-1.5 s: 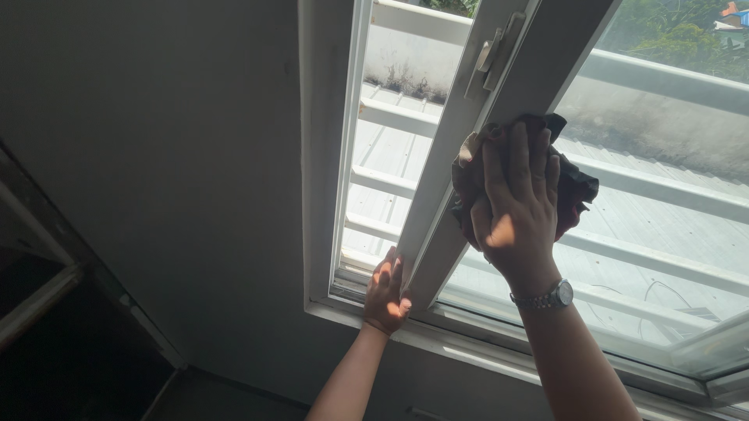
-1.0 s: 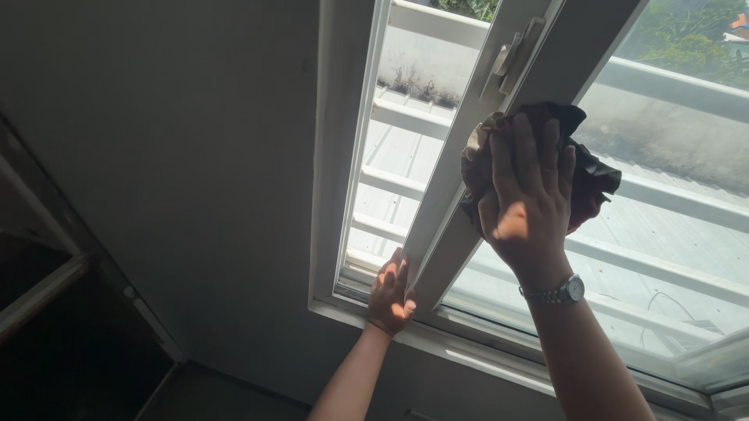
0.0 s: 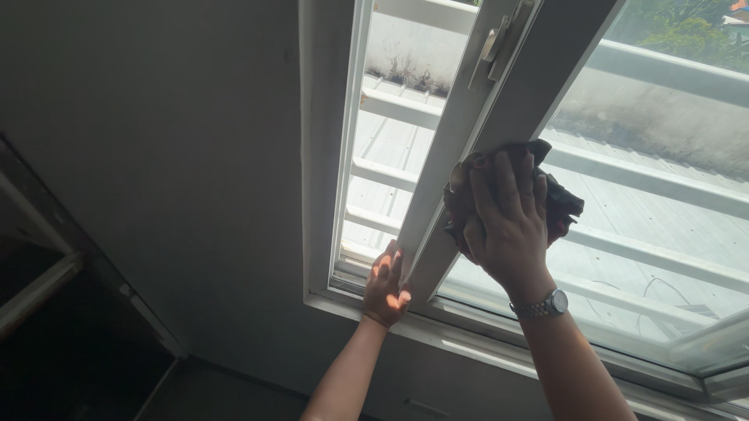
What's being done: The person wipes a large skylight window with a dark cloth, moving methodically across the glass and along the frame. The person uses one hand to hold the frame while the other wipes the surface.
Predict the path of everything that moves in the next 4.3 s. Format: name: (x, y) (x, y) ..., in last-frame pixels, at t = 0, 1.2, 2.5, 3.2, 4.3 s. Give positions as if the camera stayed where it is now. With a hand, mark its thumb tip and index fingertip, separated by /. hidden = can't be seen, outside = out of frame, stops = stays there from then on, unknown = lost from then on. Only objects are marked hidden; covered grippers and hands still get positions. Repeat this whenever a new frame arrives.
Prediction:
dark cleaning cloth: (511, 199) (503, 238) (475, 291) (485, 261) (465, 291)
right hand: (473, 218)/(477, 170) (473, 255)/(461, 227) (444, 299)/(436, 281) (455, 270)/(449, 251) (432, 299)/(426, 281)

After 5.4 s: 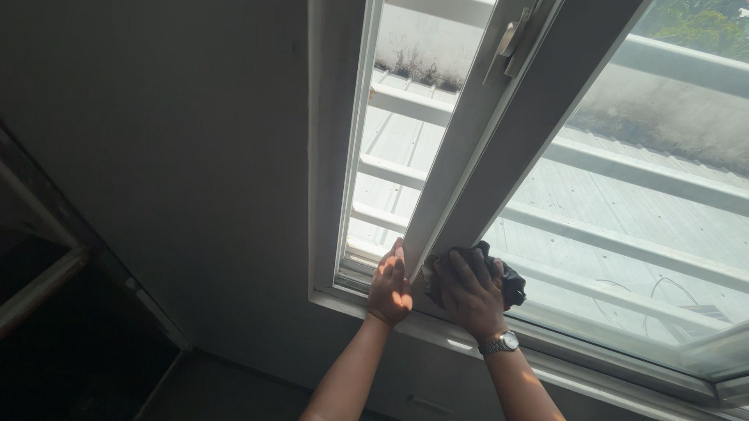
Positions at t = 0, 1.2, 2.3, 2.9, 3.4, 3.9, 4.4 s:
dark cleaning cloth: (475, 277) (472, 298) (504, 293) (503, 300) (493, 309) (490, 314) (531, 305)
left hand: (404, 283)/(399, 246) (405, 279)/(400, 245) (420, 293)/(397, 245) (424, 290)/(395, 244) stops
right hand: (445, 285)/(439, 265) (446, 308)/(431, 290) (469, 296)/(464, 273) (471, 290)/(461, 276) (458, 294)/(453, 284) (457, 310)/(448, 296) (504, 298)/(500, 281)

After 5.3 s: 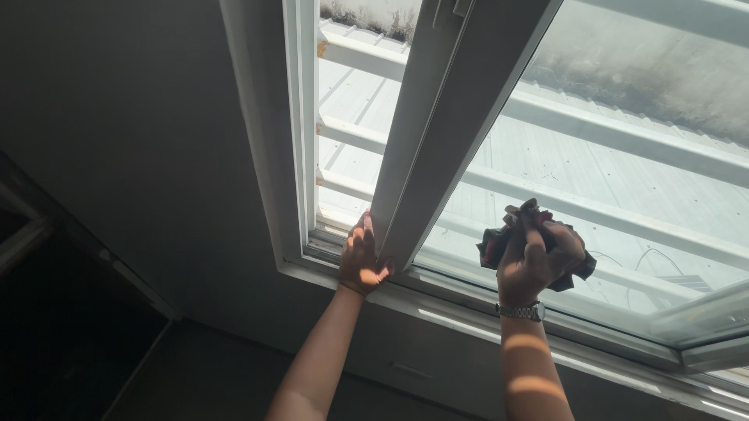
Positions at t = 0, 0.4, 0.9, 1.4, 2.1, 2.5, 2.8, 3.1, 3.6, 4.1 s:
dark cleaning cloth: (536, 247) (518, 231) (504, 223) (486, 229) (495, 223) (551, 236) (485, 266) (487, 267) (471, 252) (485, 253)
left hand: (396, 260)/(367, 213) (397, 259)/(368, 213) (397, 258)/(368, 212) (397, 258)/(367, 212) (397, 258)/(368, 212) (398, 259)/(370, 214) (400, 258)/(372, 215) (400, 262)/(371, 217) (421, 258)/(367, 208) (427, 255)/(370, 208)
right hand: (513, 224)/(524, 220) (496, 219)/(505, 198) (477, 210)/(482, 192) (451, 204)/(460, 189) (460, 209)/(459, 188) (539, 216)/(556, 198) (461, 260)/(459, 245) (458, 261)/(453, 253) (442, 241)/(442, 222) (455, 241)/(454, 227)

